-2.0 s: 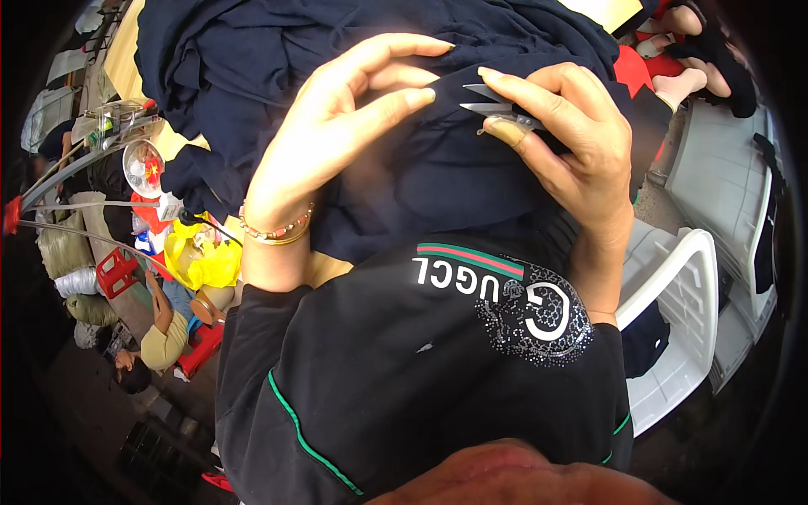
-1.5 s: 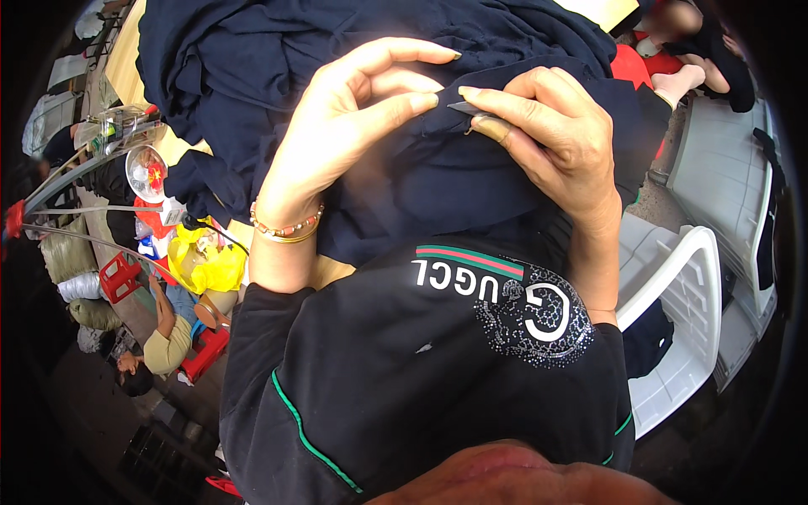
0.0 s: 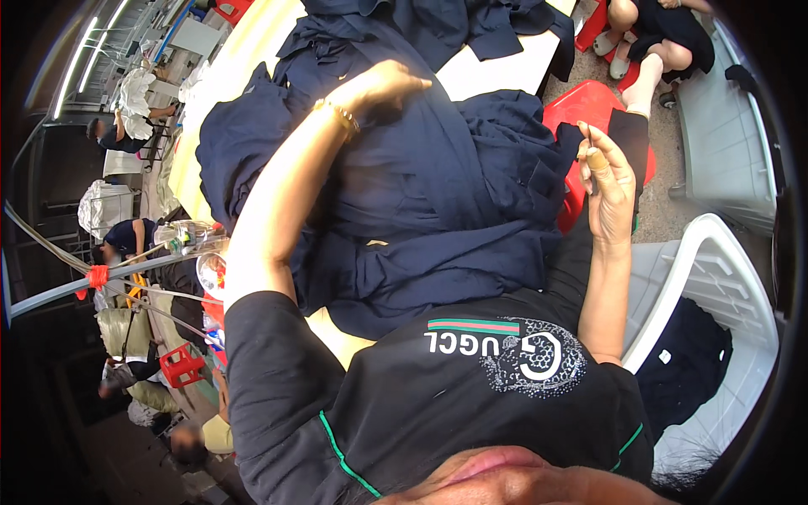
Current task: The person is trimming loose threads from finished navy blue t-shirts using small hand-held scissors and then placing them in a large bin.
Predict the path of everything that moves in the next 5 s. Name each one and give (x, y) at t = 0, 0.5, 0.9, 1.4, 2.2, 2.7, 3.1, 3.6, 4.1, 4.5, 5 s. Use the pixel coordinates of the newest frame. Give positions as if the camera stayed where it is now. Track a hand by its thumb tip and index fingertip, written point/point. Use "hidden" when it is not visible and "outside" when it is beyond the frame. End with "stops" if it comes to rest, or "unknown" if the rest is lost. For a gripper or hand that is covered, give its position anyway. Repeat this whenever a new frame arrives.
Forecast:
small metal thread snips: (591, 164) (597, 161) (595, 157) (604, 151) (619, 145) (615, 146) (616, 149) (613, 153) (610, 162) (571, 146) (574, 145)
navy blue t-shirt: (379, 170) (379, 170) (379, 170) (266, 163) (278, 194) (420, 210) (406, 201) (392, 203) (392, 203) (362, 233) (363, 247)
left hand: (428, 76)/(404, 90) (346, 5)/(332, 0) (388, 168)/(386, 151) (107, 223)/(117, 190) (167, 185)/(177, 167) (336, 189)/(338, 162) (280, 125)/(245, 125) (491, 313)/(507, 283) (399, 238)/(378, 202) (473, 251)/(471, 236) (491, 222)/(471, 209)
right hand: (592, 151)/(582, 126) (605, 145)/(593, 118) (607, 142)/(592, 116) (614, 142)/(597, 116) (627, 142)/(611, 116) (625, 145)/(608, 116) (626, 146)/(608, 119) (624, 144)/(606, 115) (616, 136)/(600, 115) (584, 135)/(550, 109) (545, 179)/(553, 142)

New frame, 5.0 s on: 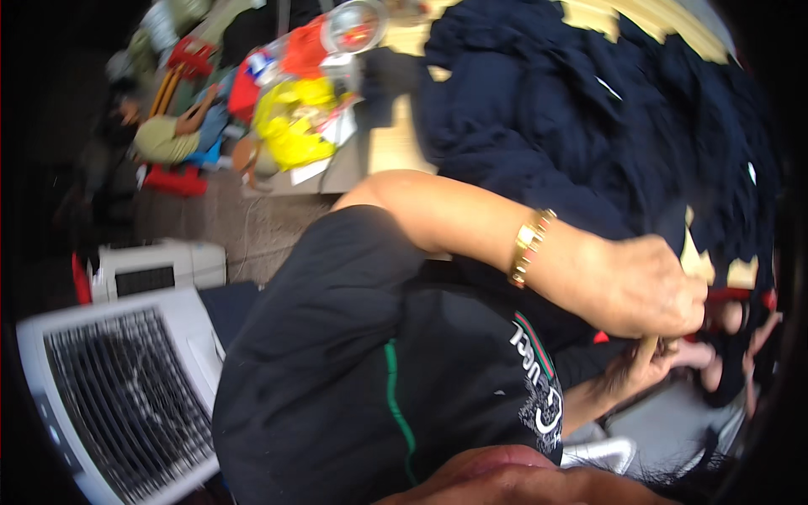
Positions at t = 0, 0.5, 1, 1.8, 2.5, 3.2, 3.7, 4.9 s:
small metal thread snips: (670, 335) (674, 339) (660, 332) (668, 339) (678, 347) (679, 386) (680, 366) (683, 379)
navy blue t-shirt: (568, 208) (617, 275) (612, 282) (591, 257) (641, 326) (637, 336) (623, 325) (630, 351)
left hand: (661, 330)/(665, 312) (654, 278)/(656, 276) (656, 265)/(656, 264) (516, 196)/(531, 174) (699, 276)/(695, 278) (646, 354)/(665, 345) (656, 276)/(658, 281) (623, 307)/(664, 311)
right hand: (651, 329)/(669, 320) (668, 336)/(679, 326) (651, 320)/(652, 314) (638, 311)/(633, 308) (663, 326)/(725, 326) (680, 375)/(678, 368) (672, 364)/(689, 357) (682, 376)/(681, 367)

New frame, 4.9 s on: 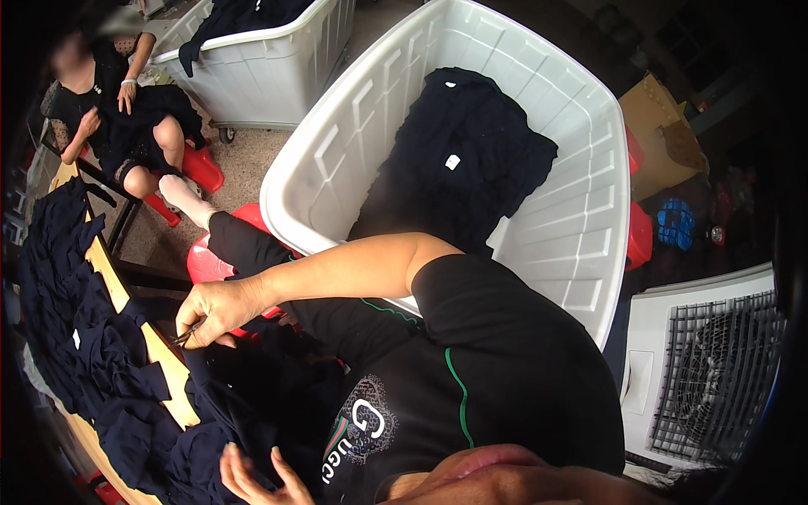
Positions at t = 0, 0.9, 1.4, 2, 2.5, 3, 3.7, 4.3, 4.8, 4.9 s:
small metal thread snips: (188, 333) (178, 303) (172, 319) (181, 320) (185, 321) (189, 299) (216, 457) (173, 411) (201, 378) (202, 380)
navy blue t-shirt: (259, 404) (252, 385) (251, 373) (261, 375) (261, 380) (251, 403) (248, 486) (247, 454) (248, 427) (255, 432)
left hand: (265, 447)/(227, 448) (224, 410)/(185, 383) (204, 392)/(195, 366) (198, 381)/(188, 367) (217, 384)/(182, 370) (296, 455)/(241, 457) outside (209, 462)/(183, 445) (228, 432)/(210, 420) (236, 433)/(209, 424)
right hand: (192, 349)/(194, 353) (182, 327)/(190, 323) (179, 339)/(186, 331) (187, 345)/(190, 333) (188, 351)/(188, 343) (186, 328)/(189, 323) (230, 482)/(219, 473) (186, 441)/(187, 427) (207, 403)/(220, 390) (208, 404)/(221, 391)

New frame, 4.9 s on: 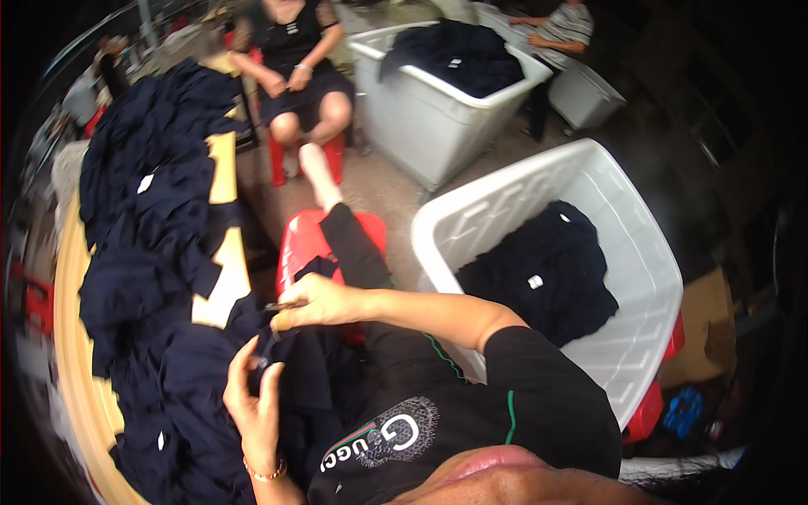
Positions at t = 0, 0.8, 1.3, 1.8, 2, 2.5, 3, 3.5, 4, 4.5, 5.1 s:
small metal thread snips: (285, 306) (307, 298) (281, 334) (285, 344) (286, 335) (310, 308) (302, 285) (284, 304) (280, 349) stops
navy blue t-shirt: (297, 379) (284, 389) (271, 407) (278, 408) (278, 401) (270, 397) (272, 391) (268, 407) (274, 415) (264, 411) (268, 411)
left hand: (276, 367)/(257, 342) (257, 369)/(259, 355) (252, 360)/(256, 347) (262, 364)/(267, 352) (265, 360)/(267, 350) (251, 376)/(248, 366) (264, 370)/(261, 360) (248, 364)/(250, 356) (256, 367)/(262, 358) (260, 367)/(269, 361) (261, 367)/(269, 360)
right hand: (277, 326)/(291, 326) (296, 314)/(299, 311) (287, 348)/(266, 329) (294, 353)/(274, 340) (294, 344)/(276, 333) (295, 328)/(307, 323) (292, 302)/(305, 301) (285, 318)/(270, 299) (289, 358)/(264, 343) (292, 362)/(271, 347) (288, 356)/(270, 343)

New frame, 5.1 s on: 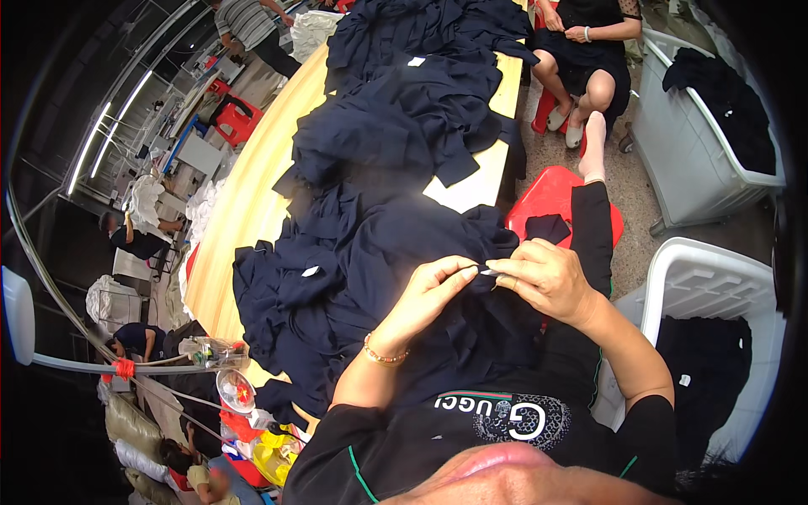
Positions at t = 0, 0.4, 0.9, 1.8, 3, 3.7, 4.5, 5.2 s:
small metal thread snips: (497, 271) (604, 193) (624, 177) (629, 185) (610, 202) (598, 197) (590, 212) (597, 209)
navy blue t-shirt: (448, 316) (444, 322) (379, 184) (338, 206) (362, 153) stops
navy blue t-shirt: hidden hidden (436, 313) (436, 313) (449, 287) (384, 287) (429, 303) (431, 301)
left hand: (470, 276)/(480, 274) (448, 298)/(449, 289) outside (310, 56)/(318, 66) (473, 316)/(478, 305) (265, 224)/(271, 206) (387, 259)/(376, 244) (404, 275)/(399, 259)
right hand: (504, 283)/(499, 261) (592, 190)/(585, 172) (627, 164)/(615, 154) (629, 168)/(617, 157) (612, 175)/(601, 171) (597, 174)/(577, 170) (588, 190)/(575, 187) (593, 186)/(574, 176)

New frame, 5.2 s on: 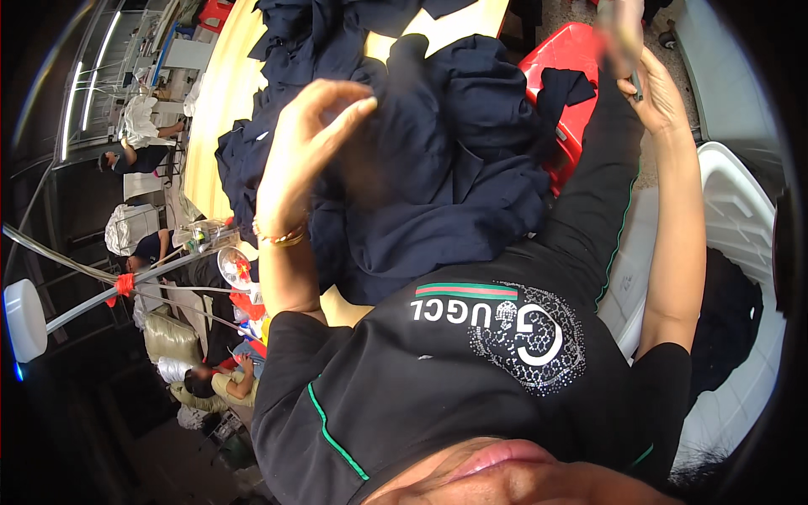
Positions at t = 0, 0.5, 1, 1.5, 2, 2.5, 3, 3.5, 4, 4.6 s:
small metal thread snips: (633, 71) (551, 74) (507, 115) (517, 106) (499, 142) (575, 117) (546, 86) (552, 73) (506, 103) (496, 113)
navy blue t-shirt: (417, 145) (436, 139) (416, 144) (453, 149) (445, 168) (467, 160) (466, 149) (478, 162) (469, 167) (471, 176)
left hand: (372, 112)/(368, 94) (388, 116)/(385, 109) (328, 158)/(340, 148) (450, 201)/(455, 160) (415, 145)/(435, 124) (461, 118)/(460, 80) (459, 127)/(476, 90) (454, 105)/(469, 92) (446, 107)/(461, 96) (455, 114)/(472, 101)
right hand: (629, 41)/(605, 27) (541, 79)/(533, 72) (489, 128)/(487, 128) (504, 113)/(499, 129) (474, 166)/(490, 162) (548, 140)/(543, 131) (520, 106)/(514, 75) (531, 88)/(529, 83) (506, 118)/(491, 82) (509, 129)/(483, 94)

